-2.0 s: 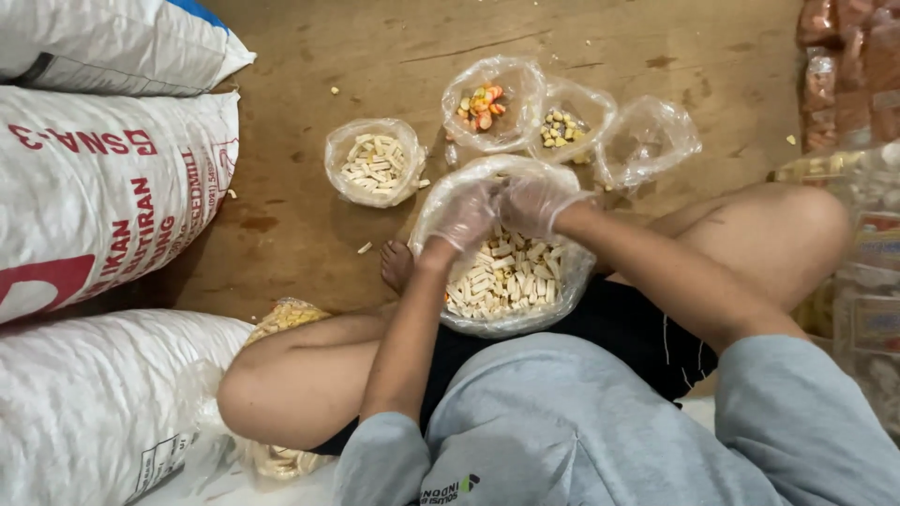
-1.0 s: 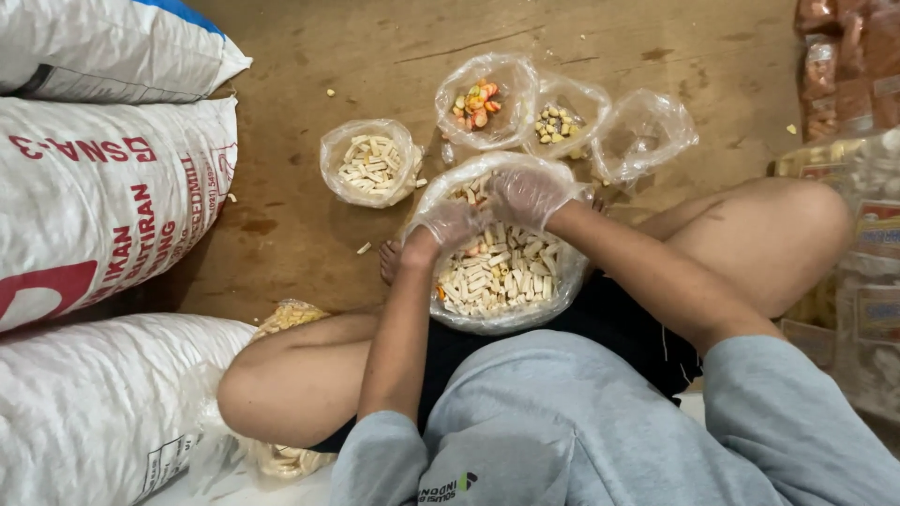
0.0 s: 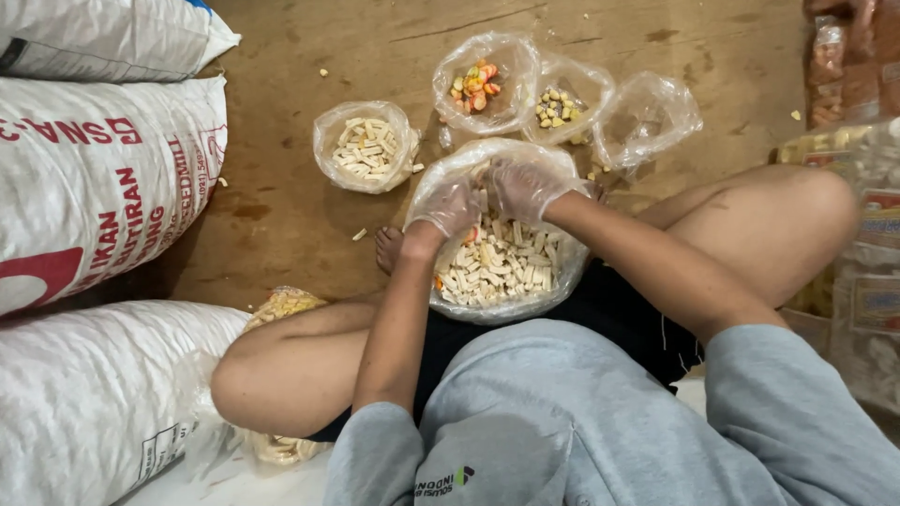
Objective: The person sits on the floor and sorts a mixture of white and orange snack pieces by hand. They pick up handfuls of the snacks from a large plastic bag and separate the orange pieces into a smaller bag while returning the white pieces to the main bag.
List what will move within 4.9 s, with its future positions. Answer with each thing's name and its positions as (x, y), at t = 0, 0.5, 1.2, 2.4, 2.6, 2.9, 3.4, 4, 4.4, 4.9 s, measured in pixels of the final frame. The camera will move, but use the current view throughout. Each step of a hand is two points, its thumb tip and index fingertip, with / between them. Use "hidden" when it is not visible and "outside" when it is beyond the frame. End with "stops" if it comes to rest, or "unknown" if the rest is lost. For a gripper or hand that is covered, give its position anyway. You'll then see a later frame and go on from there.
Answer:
left hand: (485, 208)/(472, 210) (493, 240)/(482, 242) (479, 207)/(476, 203) (473, 218)/(468, 215) (482, 215)/(472, 219) (475, 227)/(467, 230) (491, 247)/(485, 236) (494, 221)/(470, 189) (469, 215)/(469, 220) (478, 219)/(470, 229)
right hand: (488, 231)/(500, 221) (488, 241)/(503, 234) (480, 207)/(487, 197) (480, 214)/(484, 199) (483, 212)/(491, 204) (485, 247)/(492, 233) (474, 262)/(484, 242) (485, 197)/(489, 194) (487, 217)/(493, 210) (475, 233)/(497, 228)

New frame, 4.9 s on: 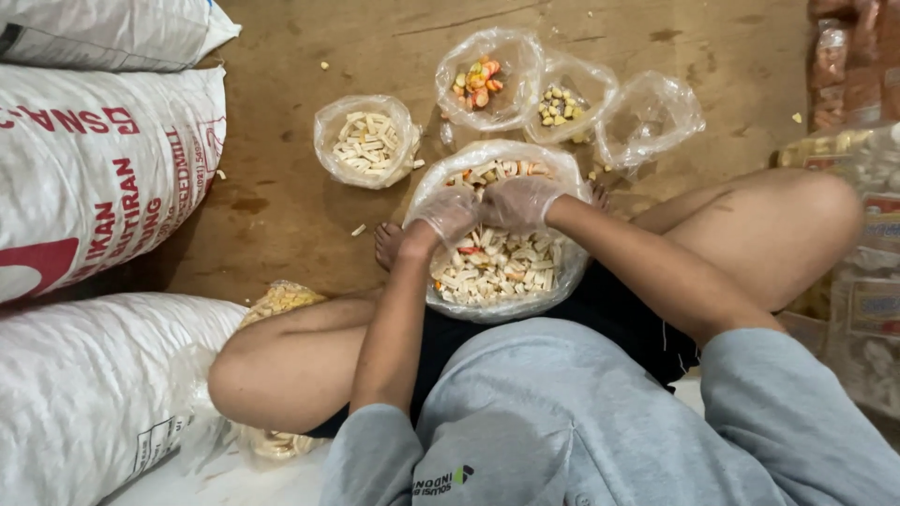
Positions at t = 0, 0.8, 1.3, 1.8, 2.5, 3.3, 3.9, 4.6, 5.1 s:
left hand: (483, 217)/(475, 227) (488, 264)/(476, 258) (486, 219)/(481, 215) (481, 232)/(478, 226) (488, 209)/(478, 204) (473, 202)/(473, 200) (478, 205)/(483, 197) (388, 122)/(393, 124) (468, 168)/(457, 139)
right hand: (480, 231)/(501, 227) (495, 279)/(508, 264) (484, 218)/(492, 203) (494, 230)/(504, 220) (490, 194)/(495, 196) (507, 200)/(505, 193) (501, 203)/(503, 194) (495, 169)/(496, 169) (479, 162)/(475, 148)

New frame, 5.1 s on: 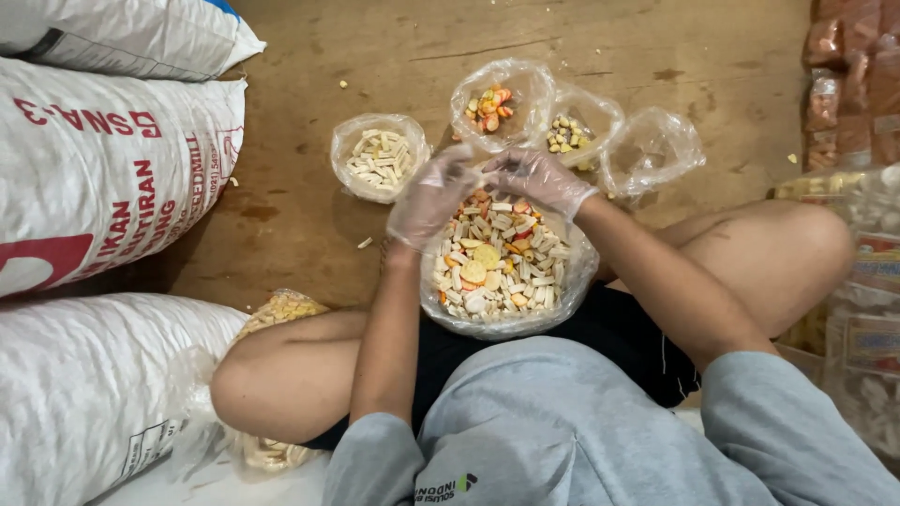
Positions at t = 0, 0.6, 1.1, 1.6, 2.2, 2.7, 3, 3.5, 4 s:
left hand: (482, 188)/(473, 160) (423, 163)/(385, 136) (486, 218)/(476, 217) (483, 208)/(475, 210) (485, 157)/(490, 154) (499, 125)/(504, 107) (505, 138)/(509, 127) (524, 200)/(515, 203) (519, 237)/(509, 233)
right hand: (492, 183)/(488, 170) (491, 230)/(492, 221) (478, 195)/(481, 212) (473, 207)/(488, 202) (524, 145)/(522, 151) (522, 126)/(520, 118) (511, 178)/(503, 171) (507, 221)/(504, 212) (511, 215)/(514, 213)

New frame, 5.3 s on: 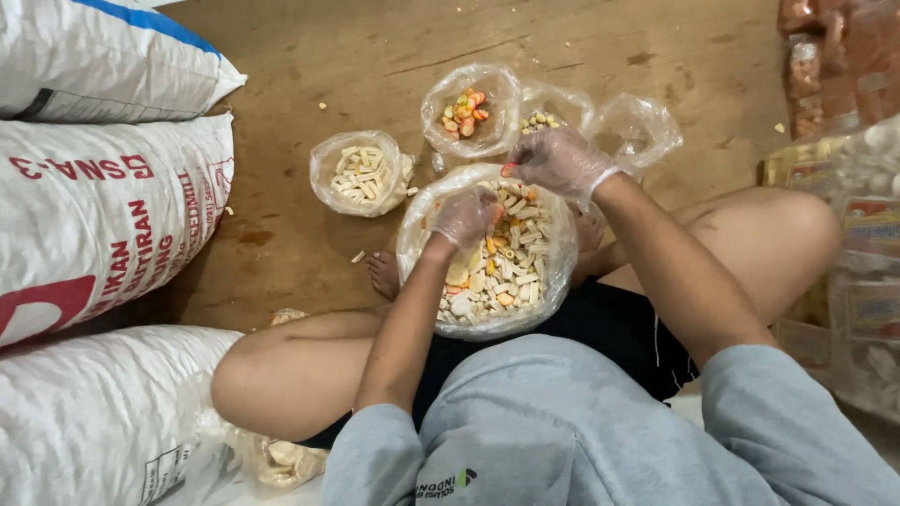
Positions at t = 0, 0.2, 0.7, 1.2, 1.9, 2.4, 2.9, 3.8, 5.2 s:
orange snack piece: (508, 169) (503, 176) (478, 170) (478, 107) hidden hidden hidden hidden hidden
orange snack piece: (496, 212) (493, 207) (475, 183) hidden hidden hidden hidden hidden hidden
left hand: (501, 219)/(499, 208) (492, 205)/(495, 196) (465, 174)/(459, 174) (464, 204)/(466, 217) (477, 227)/(476, 222) (486, 218)/(478, 222) (444, 182)/(458, 186) (438, 163)/(463, 172) (395, 151)/(409, 151)
right hand: (507, 180)/(509, 169) (509, 186)/(500, 172) (478, 177)/(477, 161) (491, 120)/(493, 91) (479, 212)/(487, 218) (483, 223)/(499, 215) (483, 164)/(470, 172) (467, 176)/(456, 168) (474, 228)/(465, 213)

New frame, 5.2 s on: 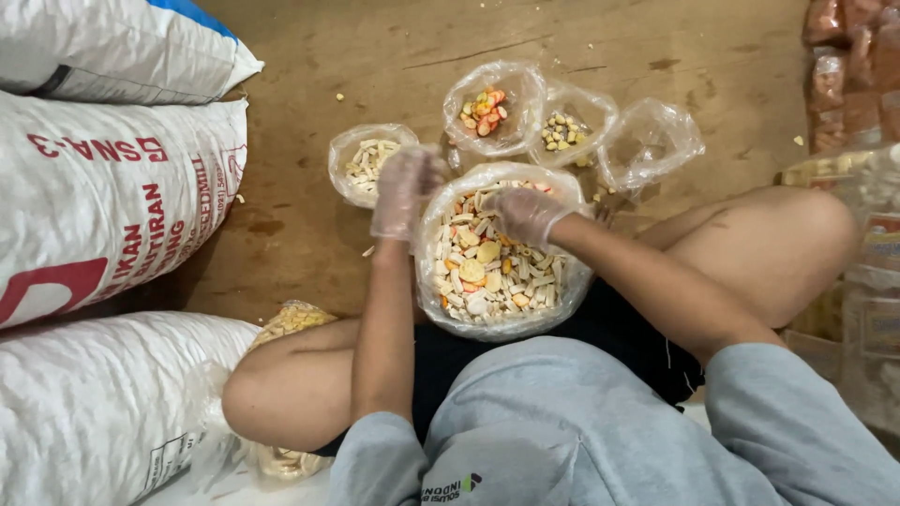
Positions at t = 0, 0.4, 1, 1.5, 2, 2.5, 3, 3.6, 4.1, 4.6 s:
handful of white snack sticks: hidden hidden hidden (494, 213) (400, 174) hidden hidden hidden hidden hidden
left hand: (423, 146)/(437, 147) (491, 228)/(486, 230) (491, 219)/(492, 218) (483, 175)/(515, 189) (377, 153)/(401, 156) (424, 149)/(418, 149) (487, 253)/(477, 252) (479, 272)/(471, 255) (469, 265)/(463, 255) (502, 246)/(494, 243)
right hand: (494, 228)/(485, 213) (481, 208)/(488, 204) (497, 224)/(514, 219) (491, 230)/(497, 202) (497, 192)/(505, 180) (505, 250)/(507, 227) (510, 217)/(515, 211) (509, 235)/(495, 228) (512, 172)/(503, 163) (512, 197)/(506, 196)

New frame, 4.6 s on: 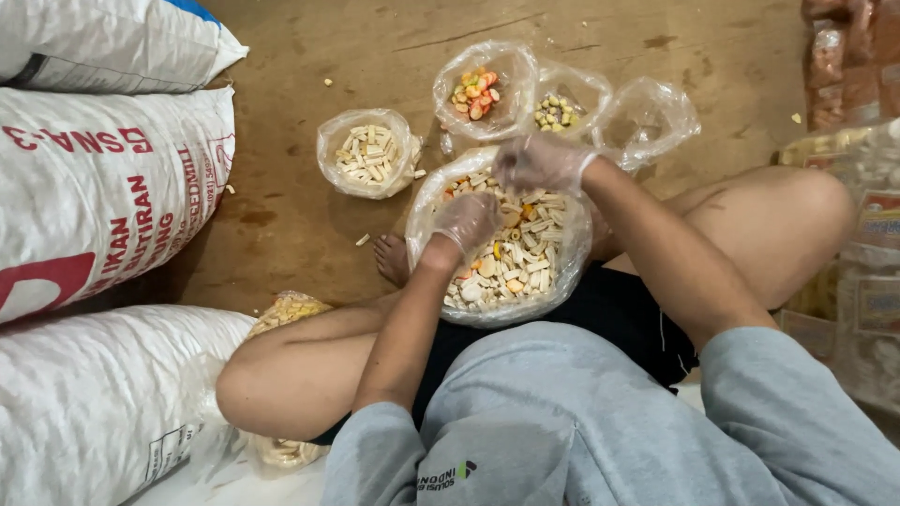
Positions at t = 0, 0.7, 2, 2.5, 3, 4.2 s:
left hand: (494, 232)/(486, 230) (523, 218)/(516, 211) (509, 211)/(491, 204) (498, 213)/(494, 203) (480, 199)/(480, 203) (489, 201)/(488, 211)
right hand: (502, 183)/(496, 182) (513, 208)/(509, 195) (507, 218)/(512, 213) (508, 187)/(515, 196) (503, 185)/(506, 179) (434, 152)/(419, 123)

